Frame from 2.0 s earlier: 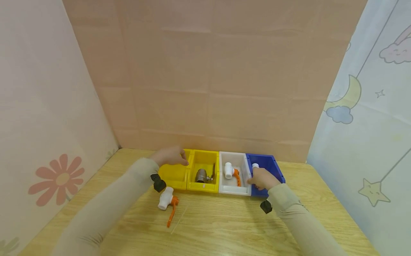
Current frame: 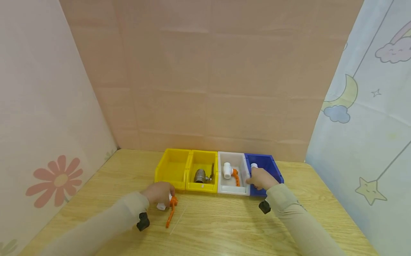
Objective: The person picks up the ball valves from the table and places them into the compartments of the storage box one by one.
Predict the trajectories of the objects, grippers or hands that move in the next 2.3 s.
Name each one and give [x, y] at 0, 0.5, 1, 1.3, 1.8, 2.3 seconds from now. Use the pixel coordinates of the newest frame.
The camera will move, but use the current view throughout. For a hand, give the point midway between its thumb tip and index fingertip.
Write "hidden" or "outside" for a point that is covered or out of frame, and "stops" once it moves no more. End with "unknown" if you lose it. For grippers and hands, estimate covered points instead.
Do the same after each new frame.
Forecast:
white plastic ball valve with orange handle: [166, 201] [166, 202] [165, 202] [163, 199] [161, 182] [171, 155]
left hand: [172, 205] [172, 206] [170, 207] [170, 203] [167, 187] [178, 159]

